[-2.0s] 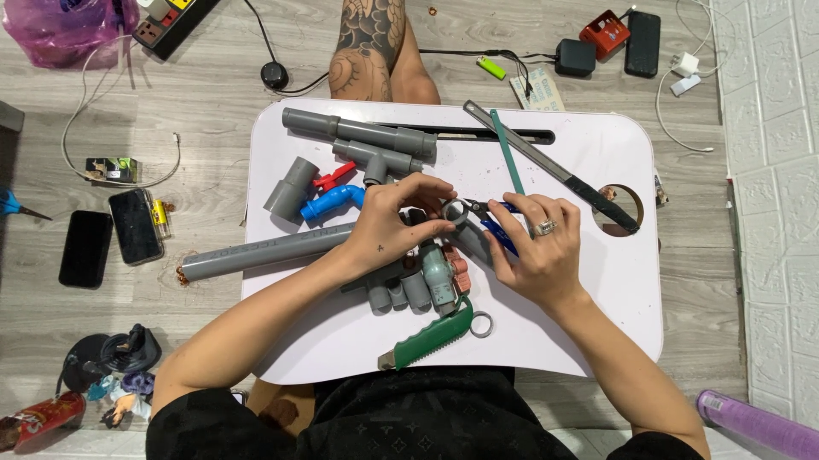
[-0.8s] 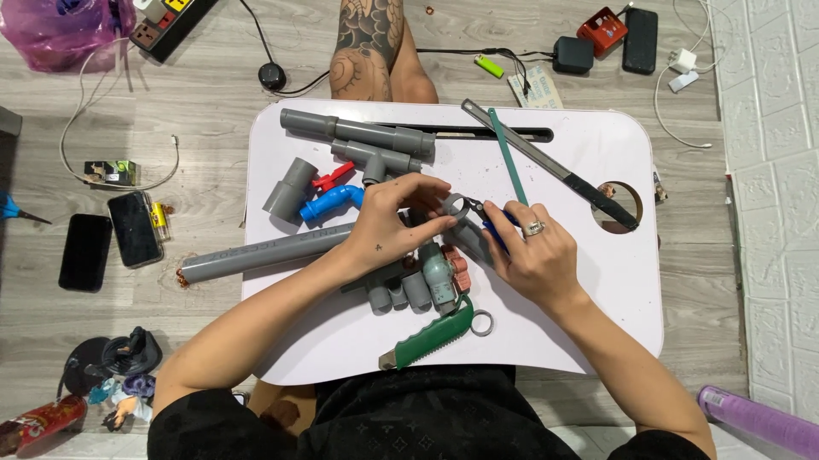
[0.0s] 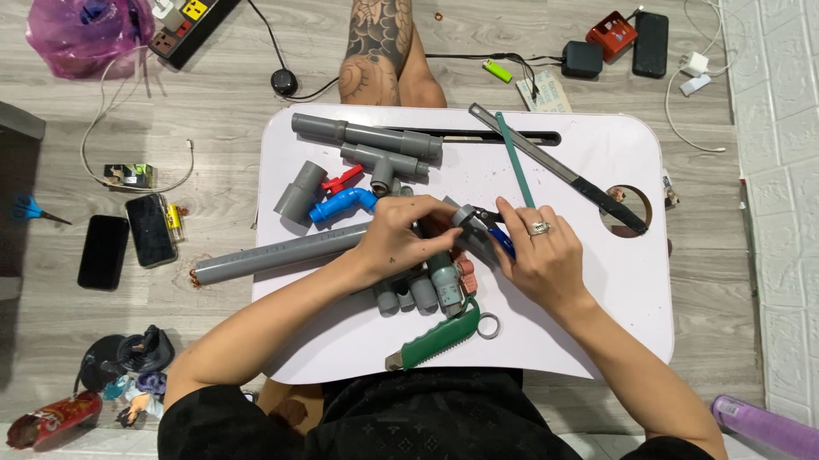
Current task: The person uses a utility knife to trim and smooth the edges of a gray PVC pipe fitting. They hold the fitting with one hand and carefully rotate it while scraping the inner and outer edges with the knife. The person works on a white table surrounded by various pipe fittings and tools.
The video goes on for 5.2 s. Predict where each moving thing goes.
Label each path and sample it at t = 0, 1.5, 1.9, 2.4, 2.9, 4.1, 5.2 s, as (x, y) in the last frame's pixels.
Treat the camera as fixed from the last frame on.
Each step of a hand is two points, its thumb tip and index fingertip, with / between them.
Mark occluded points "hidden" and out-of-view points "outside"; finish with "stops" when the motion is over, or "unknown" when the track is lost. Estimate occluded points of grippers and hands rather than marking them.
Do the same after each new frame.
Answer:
blue-handled cutting pliers: (496, 230) (504, 240) (510, 244) (502, 241) (503, 241) (502, 246) (498, 247)
left hand: (459, 229)/(461, 212) (463, 224)/(467, 189) (458, 230)/(465, 201) (459, 233)/(465, 202) (463, 216)/(470, 195) stops
right hand: (490, 227)/(499, 197) (490, 241)/(489, 213) (496, 239)/(495, 216) (489, 241)/(486, 215) (488, 238)/(483, 212) (487, 244)/(478, 224) (483, 245)/(483, 234)

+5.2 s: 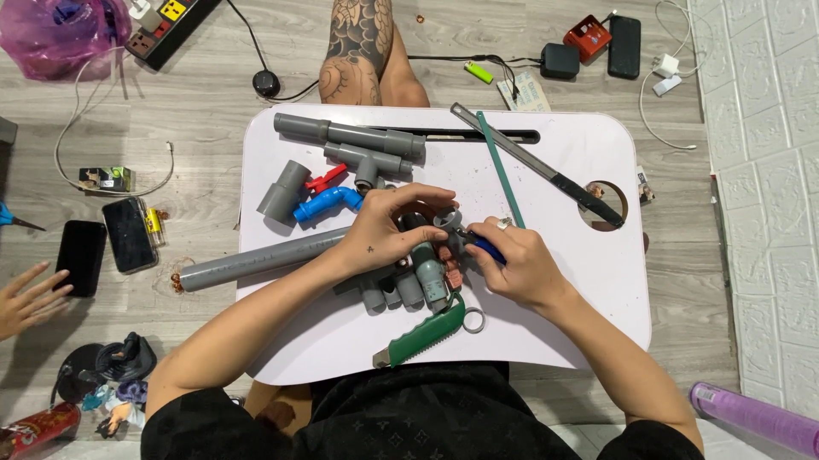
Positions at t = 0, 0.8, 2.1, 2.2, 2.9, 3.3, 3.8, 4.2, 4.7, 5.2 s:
left hand: (449, 234)/(454, 192) (450, 239)/(450, 202) (449, 243)/(456, 191) (450, 243)/(457, 188) (448, 244)/(460, 190) (449, 233)/(457, 184) (449, 232)/(454, 176) stops

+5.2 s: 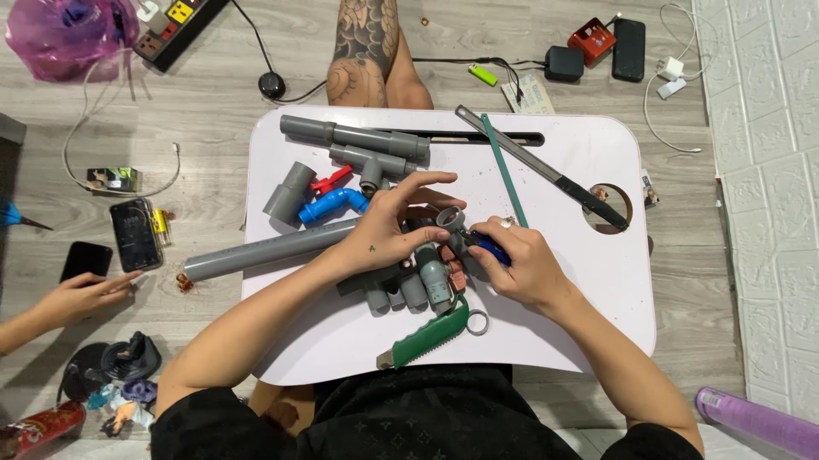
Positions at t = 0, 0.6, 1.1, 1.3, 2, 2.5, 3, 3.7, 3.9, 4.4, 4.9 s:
left hand: (451, 232)/(456, 173) (446, 245)/(463, 208) (447, 258)/(459, 224) (453, 250)/(459, 215) (464, 242)/(469, 207) (462, 240)/(469, 205) (461, 240)/(467, 202) (459, 242)/(466, 205) stops
right hand: (472, 243)/(471, 236) (473, 254)/(471, 245) (473, 258)/(471, 250) (470, 253)/(471, 257) (480, 241)/(484, 253) (473, 246)/(476, 244) (479, 245)/(480, 231) (474, 245)/(478, 235) (473, 245)/(476, 234) (475, 245)/(481, 238) (479, 245)/(485, 241)

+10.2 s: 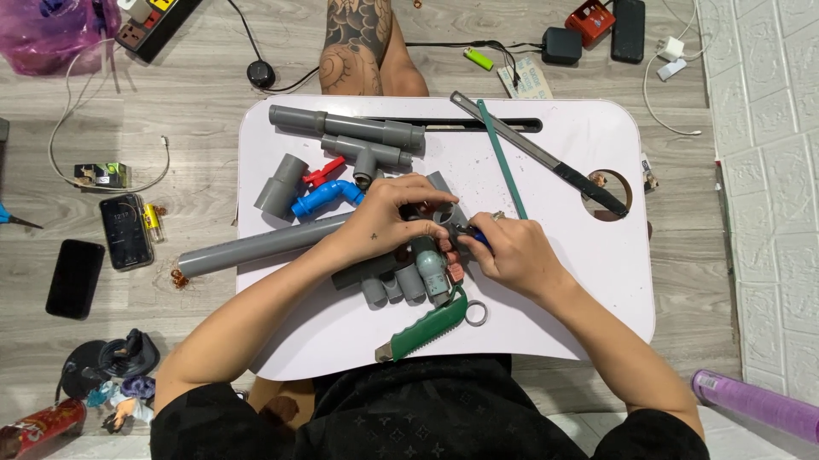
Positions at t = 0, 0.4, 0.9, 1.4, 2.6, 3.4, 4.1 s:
small gray PVC ring: (449, 217) (449, 216) (449, 218) (456, 224) (455, 218) (452, 198) (457, 200)
blue-handled cutting pliers: (476, 235) (476, 232) (478, 237) (480, 243) (488, 232) stops
left hand: (447, 234)/(453, 197) (448, 232)/(456, 199) (447, 234)/(455, 201) (449, 248)/(465, 213) (448, 228)/(464, 197) (441, 201)/(445, 198) (445, 206)/(448, 203)

